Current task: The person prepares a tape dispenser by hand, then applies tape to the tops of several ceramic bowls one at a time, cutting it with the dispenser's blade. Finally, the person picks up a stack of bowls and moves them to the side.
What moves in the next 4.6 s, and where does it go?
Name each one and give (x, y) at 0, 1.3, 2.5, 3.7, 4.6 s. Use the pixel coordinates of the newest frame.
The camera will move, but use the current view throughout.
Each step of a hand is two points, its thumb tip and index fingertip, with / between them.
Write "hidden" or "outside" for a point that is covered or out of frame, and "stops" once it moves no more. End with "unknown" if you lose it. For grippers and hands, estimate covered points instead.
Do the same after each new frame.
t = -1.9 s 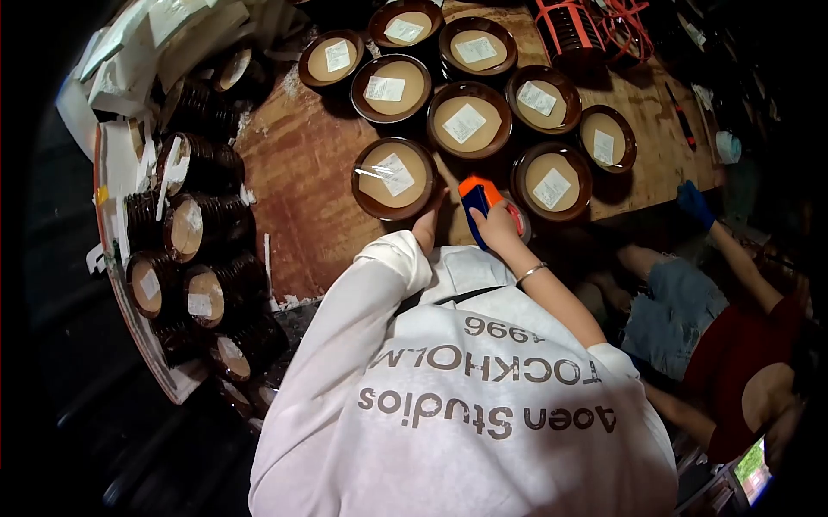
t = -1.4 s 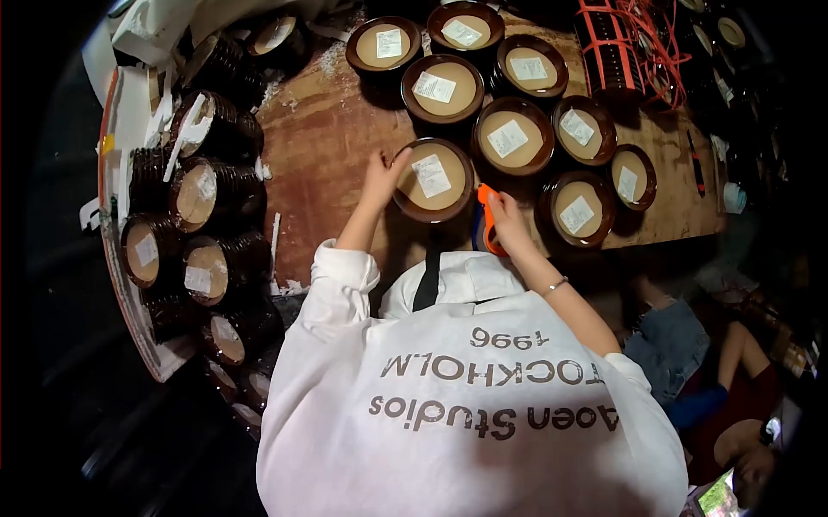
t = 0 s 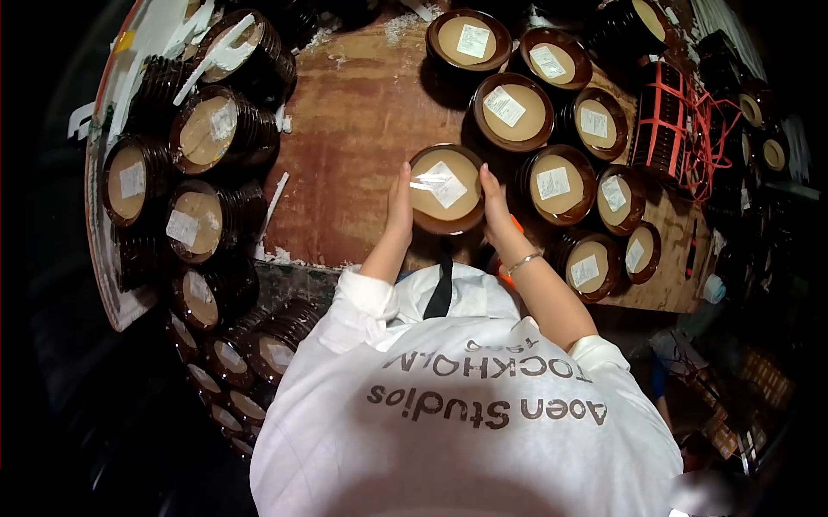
blue and orange tape dispenser: (507, 252) (507, 252) (507, 252) (513, 251) (503, 390)
stack of brown ceramic bowls: (446, 189) (425, 211) (423, 217) (423, 225) (423, 225)
left hand: (402, 164)/(413, 166) (383, 201)/(403, 201) (383, 227)/(395, 220) (456, 300)/(450, 279) (465, 476)/(472, 398)
right hand: (483, 165)/(477, 168) (476, 169)/(473, 145) (478, 242)/(490, 239) (496, 271)/(512, 255) (501, 383)/(478, 364)

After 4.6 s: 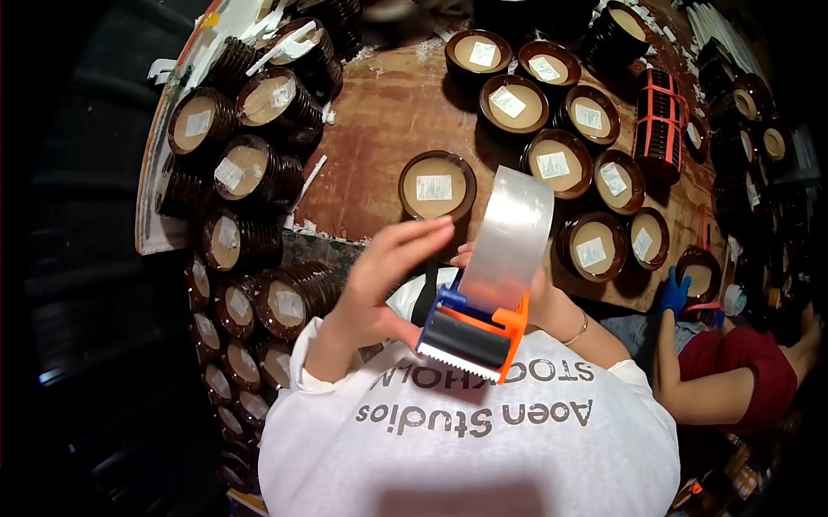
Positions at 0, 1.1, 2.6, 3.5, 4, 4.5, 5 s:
blue and orange tape dispenser: (489, 291) (467, 287) (472, 129) (519, 148) (519, 176) (524, 205) (526, 218)
left hand: (433, 354)/(442, 230) (494, 226)/(490, 187) (359, 150)/(357, 157) (406, 173)/(399, 177) (396, 184)/(414, 189) (451, 236)/(447, 186) (445, 232)/(462, 188)
right hand: (485, 271)/(462, 251) (470, 293)/(461, 271) (448, 111)/(481, 125) (517, 121)/(531, 143) (523, 163)/(536, 182) (526, 203)/(531, 214) (527, 220)/(530, 224)

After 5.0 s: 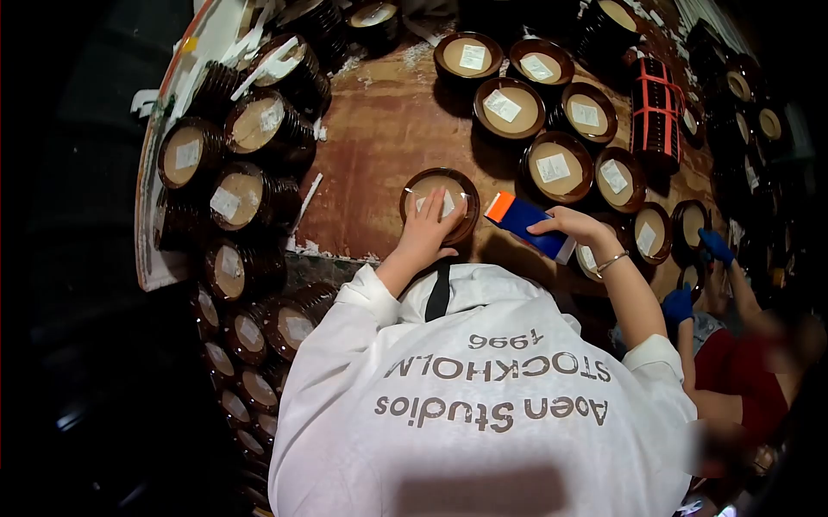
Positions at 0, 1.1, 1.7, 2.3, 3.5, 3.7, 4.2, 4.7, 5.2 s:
blue and orange tape dispenser: (530, 227) (495, 189) (497, 202) (499, 230) (459, 172) (458, 173) (457, 170) (463, 197) (435, 130)
stack of brown ceramic bowls: (440, 207) (424, 172) (421, 161) (418, 154) (399, 156) (397, 150) (410, 139) (404, 136) (391, 131)
left hand: (449, 247)/(464, 202) (422, 202)/(423, 172) (413, 166)/(410, 159) (410, 149)/(407, 151) (377, 161)/(380, 155) (373, 158)/(353, 122) (384, 127)/(420, 111) (392, 138)/(379, 98) (391, 123)/(360, 135)
right hand: (532, 231)/(534, 233) (510, 180)/(498, 191) (513, 188)/(501, 200) (517, 217)/(503, 224) (482, 149)/(467, 156) (482, 150)/(467, 157) (484, 152)/(465, 155) (488, 174)/(468, 181) (431, 113)/(427, 132)

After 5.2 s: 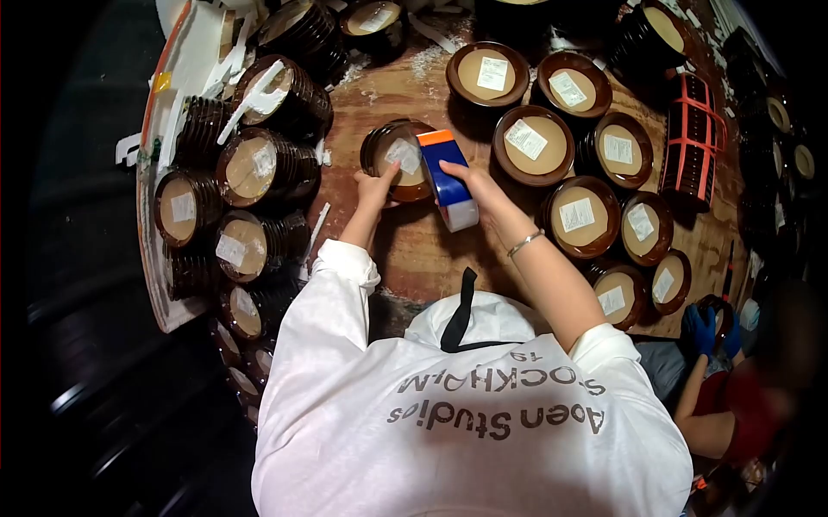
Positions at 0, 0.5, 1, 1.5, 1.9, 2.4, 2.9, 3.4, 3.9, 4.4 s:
blue and orange tape dispenser: (448, 178) (375, 137) (382, 136) (480, 201) (442, 198) (488, 216) (489, 235) stops
stack of brown ceramic bowls: (400, 160) (367, 161) (362, 158) (367, 156) (370, 155) (364, 155) (370, 154) (369, 160) (373, 152) (368, 177)
left hand: (399, 161)/(365, 168) (348, 165)/(371, 169) (381, 198)/(334, 139) unknown
right hand: (443, 164)/(439, 182) (344, 134)/(356, 142) (354, 130)/(367, 141) (472, 204)/(485, 216) (425, 193)/(438, 205) (464, 241)/(486, 231) (410, 151)/(424, 152) (377, 111)/(377, 133) (350, 111)/(361, 122) (369, 141)/(368, 152)

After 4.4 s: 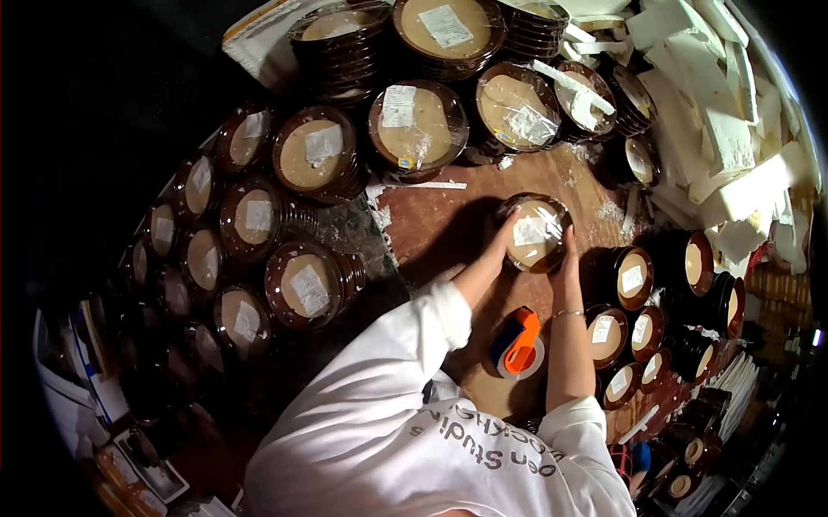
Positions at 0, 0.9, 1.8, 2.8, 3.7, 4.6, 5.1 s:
blue and orange tape dispenser: (521, 345) (521, 345) (523, 355) (543, 357) (543, 357) (541, 358) (535, 440)
stack of brown ceramic bowls: (534, 233) (417, 220) stops
stack of brown ceramic bowls: (605, 335) (605, 335) (575, 398) (553, 393) (489, 307) (488, 312) (494, 308)
left hand: (516, 209)/(514, 210) (452, 290)/(455, 287) (529, 373)/(556, 355) (540, 379)/(542, 351) (467, 301)/(456, 290) (477, 293)/(462, 274) (555, 420)/(570, 378)
right hand: (572, 226)/(551, 220) (487, 273)/(473, 272) (566, 406)/(560, 392) (545, 407)/(543, 395) (494, 326)/(503, 315) (524, 356)/(532, 351) (547, 458)/(522, 433)

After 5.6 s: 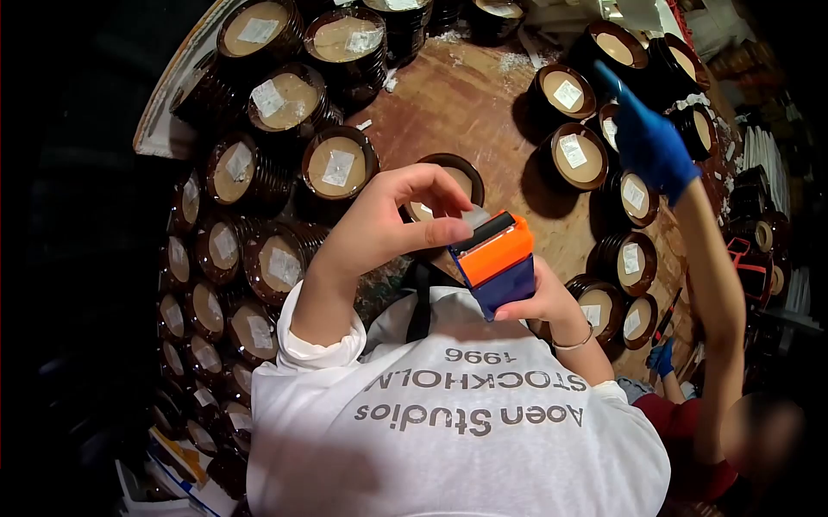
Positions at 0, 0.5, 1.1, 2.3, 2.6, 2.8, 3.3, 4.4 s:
blue and orange tape dispenser: (494, 262) (486, 264) (478, 260) (480, 259) (484, 253) (507, 258) (670, 133) (480, 115)
left hand: (467, 227)/(463, 206) (465, 216)/(471, 214) (465, 199)/(459, 204) (467, 214)/(462, 213) (456, 203)/(447, 203) (391, 150)/(380, 153) (339, 188)/(337, 194) (398, 201)/(396, 202)
right hand: (497, 320)/(480, 262) (491, 318)/(476, 264) (486, 309)/(472, 257) (490, 309)/(477, 259) (499, 299)/(483, 257) (533, 304)/(506, 268) (701, 164)/(680, 112) (479, 128)/(488, 99)

